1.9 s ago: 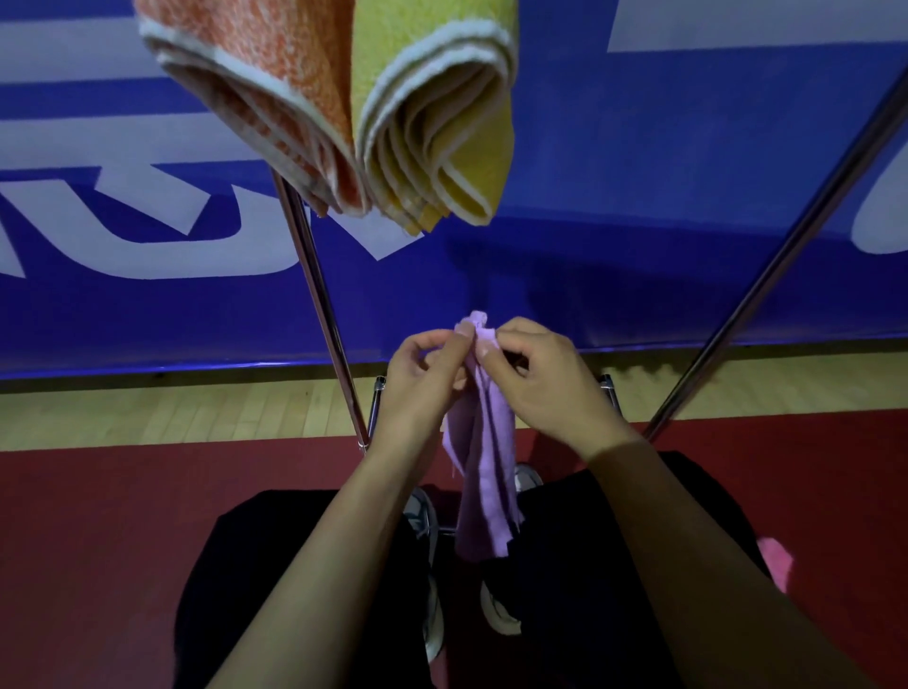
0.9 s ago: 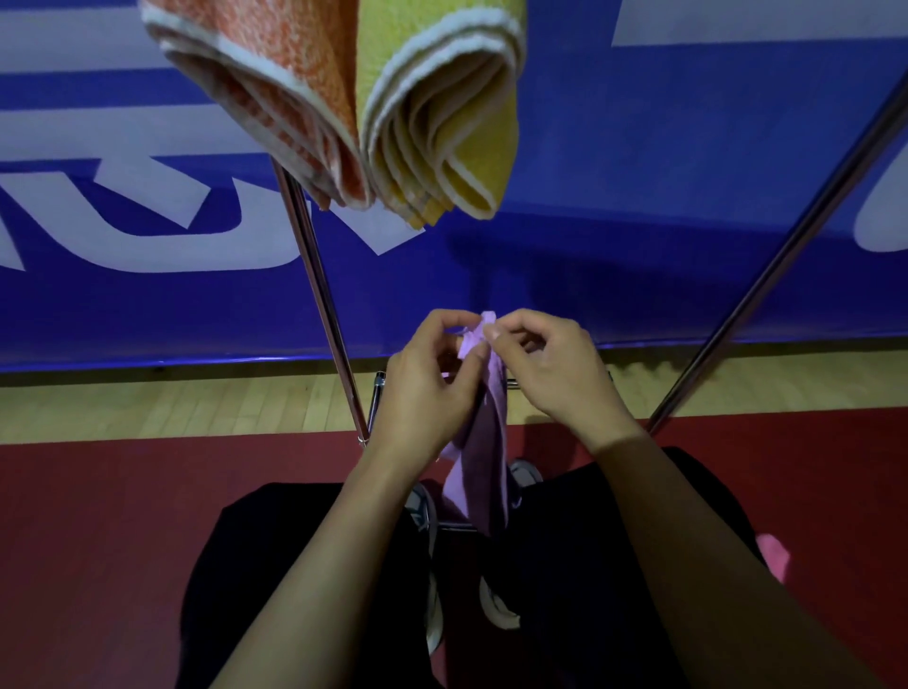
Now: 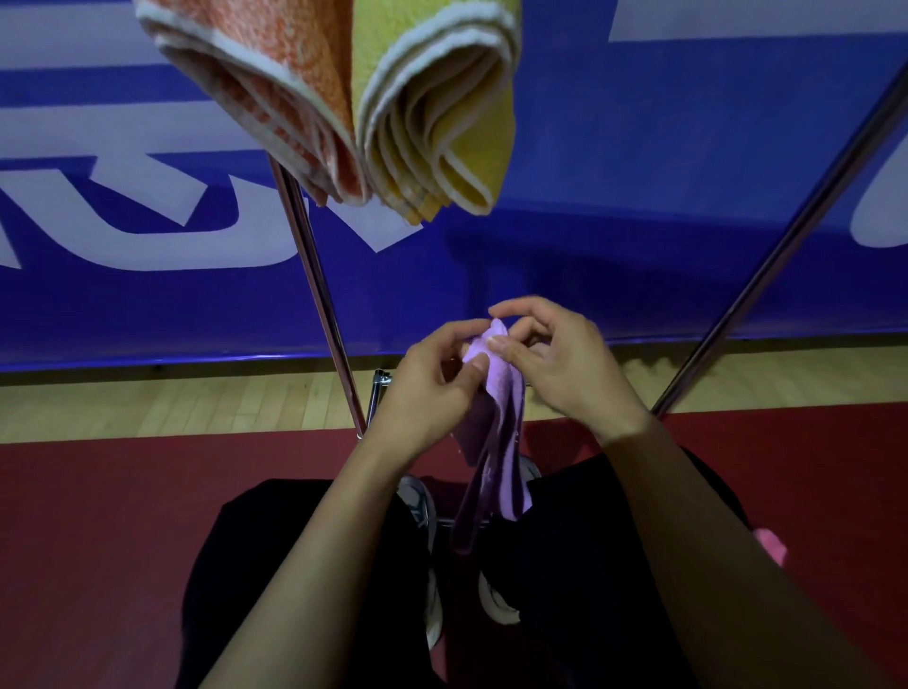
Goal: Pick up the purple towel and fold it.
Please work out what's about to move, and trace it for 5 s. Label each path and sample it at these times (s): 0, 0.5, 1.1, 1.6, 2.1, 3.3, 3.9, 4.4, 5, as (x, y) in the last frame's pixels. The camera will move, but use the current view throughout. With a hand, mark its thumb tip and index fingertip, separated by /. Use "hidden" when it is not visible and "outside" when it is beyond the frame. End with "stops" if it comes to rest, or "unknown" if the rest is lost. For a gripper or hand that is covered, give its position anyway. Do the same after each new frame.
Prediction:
purple towel: (495, 422) (496, 427) (491, 437) (479, 443) (478, 431) (471, 435) (460, 416) (476, 425) (470, 390)
left hand: (481, 355)/(494, 326) (492, 357)/(491, 348) (490, 375)/(487, 344) (494, 361)/(489, 364) (474, 332)/(468, 347) (498, 373)/(482, 356) (465, 344)/(458, 342) (430, 333)/(437, 320) (387, 298)/(400, 291)
right hand: (490, 339)/(492, 314) (486, 348)/(494, 339) (493, 348)/(498, 352) (498, 346)/(494, 350) (507, 331)/(506, 340) (527, 363)/(486, 319) (493, 409)/(507, 361) (503, 401)/(517, 395) (503, 341)/(492, 345)

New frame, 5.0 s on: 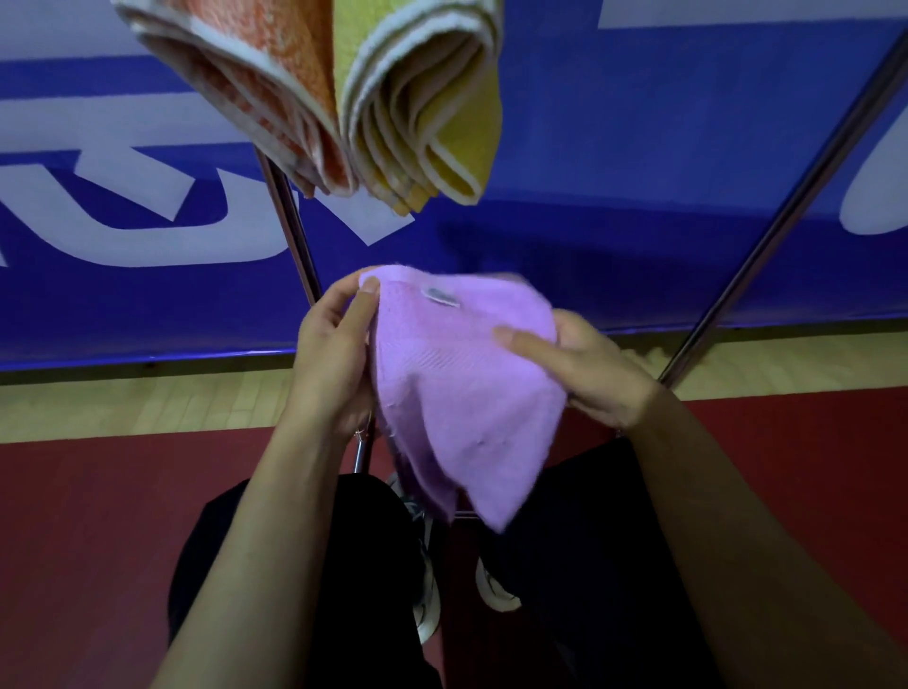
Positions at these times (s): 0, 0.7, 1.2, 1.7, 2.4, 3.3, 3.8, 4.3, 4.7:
purple towel: (463, 381) (438, 394) (485, 364) (494, 375) (517, 372) (478, 355) (476, 373) (519, 378) (477, 365)
left hand: (378, 289)/(392, 282) (368, 300)/(372, 307) (418, 319)/(438, 335) (421, 335)/(395, 302) (445, 314)/(462, 338) (422, 328)/(417, 313) (409, 337)/(393, 321) (451, 337)/(431, 331) (439, 312)/(424, 296)
right hand: (494, 331)/(484, 336) (460, 408)/(436, 397) (517, 310)/(494, 280) (524, 310)/(516, 277) (557, 287)/(545, 229) (539, 300)/(520, 274) (531, 322)/(520, 293) (556, 307)/(544, 281) (517, 355)/(515, 343)

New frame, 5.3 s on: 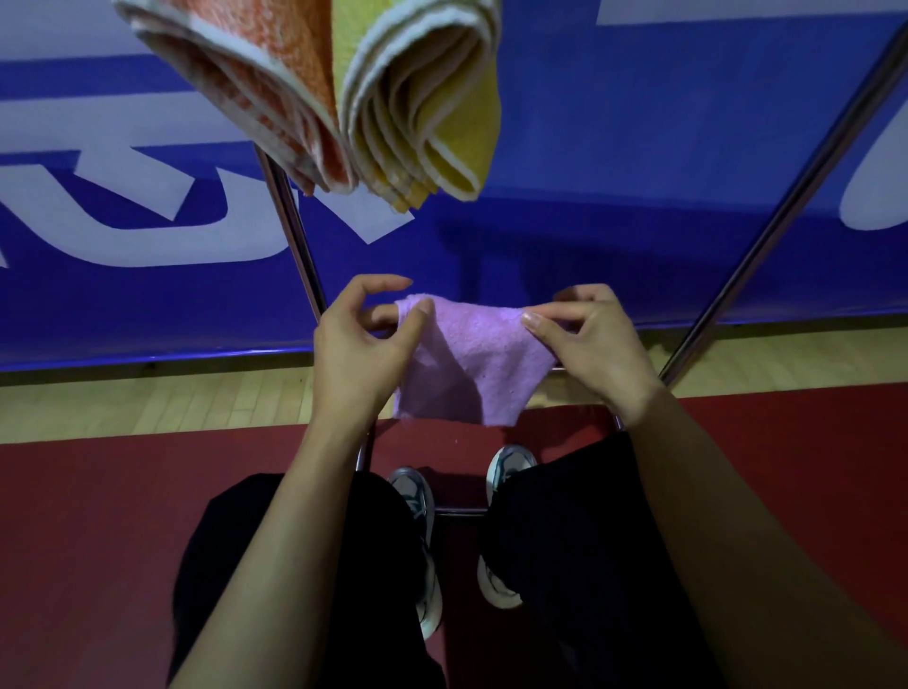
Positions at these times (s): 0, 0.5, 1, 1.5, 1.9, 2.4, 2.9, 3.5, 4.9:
purple towel: (470, 358) (481, 356) (484, 365) (501, 368) (496, 394) (485, 403) (495, 398) (482, 401) (462, 382)
left hand: (422, 299)/(408, 286) (416, 301)/(397, 293) (425, 308)/(394, 308) (423, 348)/(405, 324) (442, 351)/(438, 321) (473, 345)/(464, 318) (453, 353)/(456, 328) (461, 347)/(458, 322) (430, 316)/(421, 281)
right hand: (528, 320)/(525, 308) (538, 295)/(533, 289) (538, 293)/(532, 300) (541, 296)/(534, 306) (546, 322)/(513, 315) (485, 342)/(504, 376) (496, 336)/(509, 365) (490, 334)/(511, 362) (511, 324)/(513, 317)

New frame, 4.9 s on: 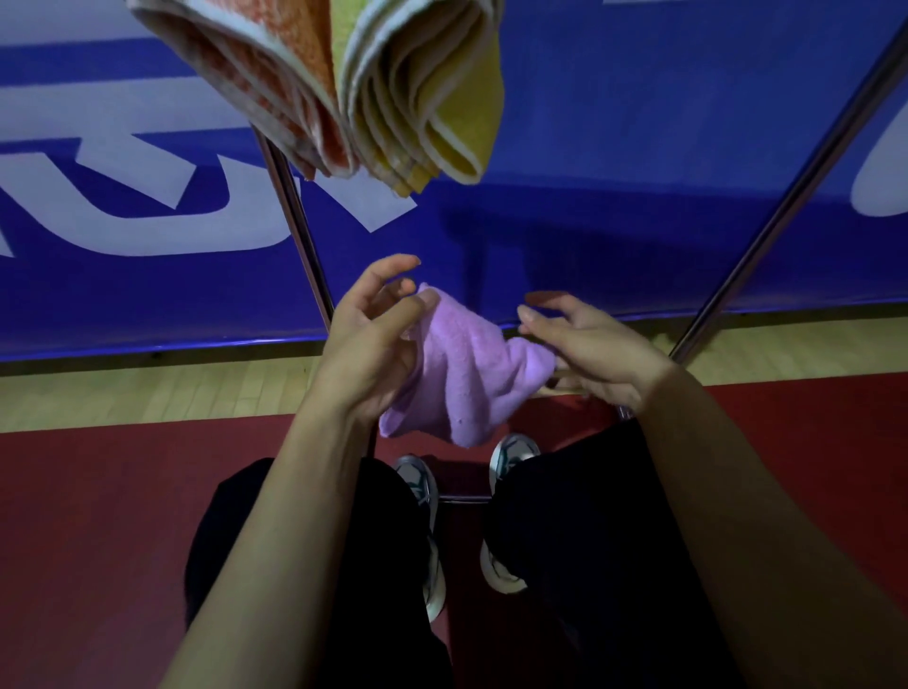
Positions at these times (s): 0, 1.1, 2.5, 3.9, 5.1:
purple towel: (464, 369) (463, 403) (554, 386) (564, 329) (614, 331)
left hand: (431, 303)/(422, 268) (460, 338)/(466, 320) (476, 383)/(470, 389) (502, 375)/(504, 332) (514, 344)/(515, 354)
right hand: (513, 312)/(516, 305) (473, 400)/(473, 344) (587, 321)/(562, 325) (581, 253)/(578, 253) (571, 234)/(572, 216)

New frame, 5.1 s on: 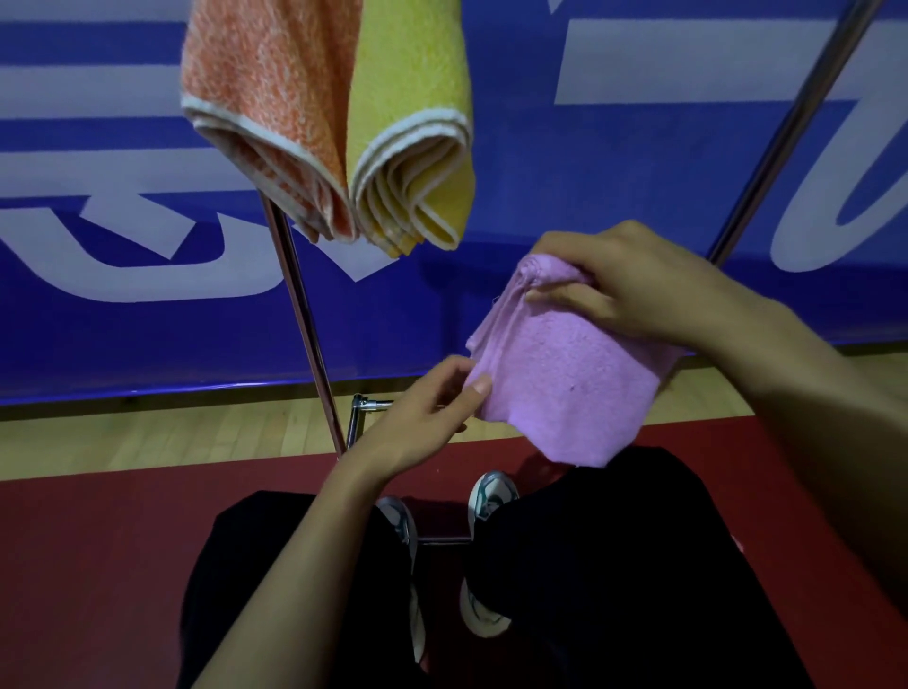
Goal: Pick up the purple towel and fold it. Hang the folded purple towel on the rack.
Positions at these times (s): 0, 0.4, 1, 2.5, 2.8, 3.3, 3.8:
purple towel: (567, 367) (548, 378) (471, 392) (655, 283) (574, 190) (535, 84) (564, 75)
left hand: (486, 379)/(488, 388) (497, 383)/(493, 357) (434, 315)/(423, 323) (679, 9)/(675, 86) outside outside outside
right hand: (528, 290)/(530, 275) (475, 311)/(494, 286) (538, 384)/(544, 378) (714, 43)/outside outside outside outside

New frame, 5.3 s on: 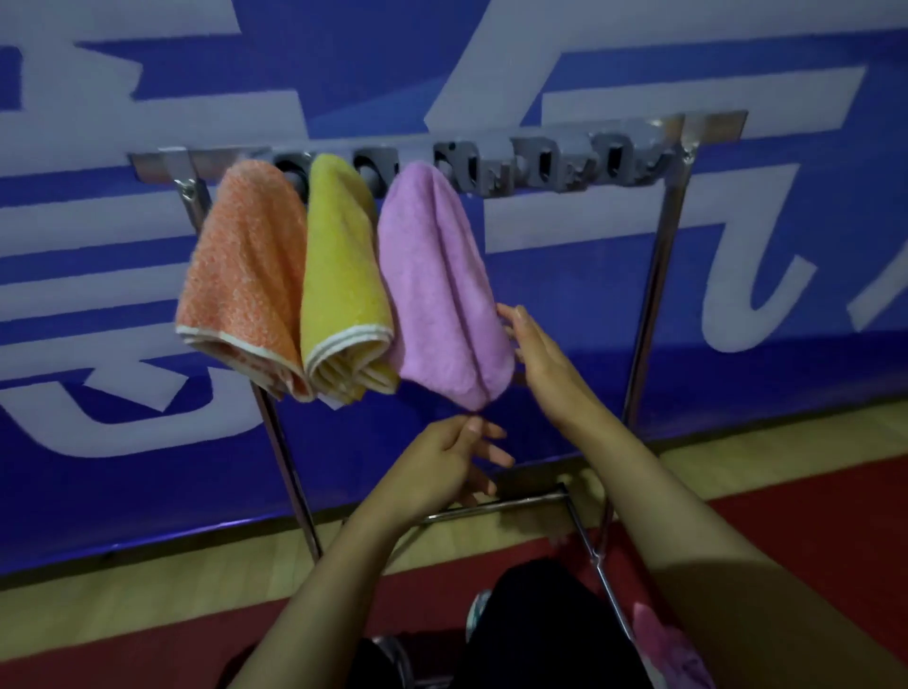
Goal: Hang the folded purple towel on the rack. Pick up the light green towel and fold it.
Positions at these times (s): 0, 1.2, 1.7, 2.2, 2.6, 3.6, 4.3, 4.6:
purple towel: (684, 665) (684, 665) (684, 665) (721, 651) (747, 562) (360, 532) (390, 521) (399, 515)
left hand: (473, 417)/(499, 437) (638, 540)/(650, 558) (634, 548)/(647, 566) (649, 551)/(664, 566) (651, 547)/(651, 544) (375, 490)/(387, 507) (367, 458)/(398, 462) (375, 466)/(397, 487)
right hand: (514, 307)/(484, 306) outside unknown

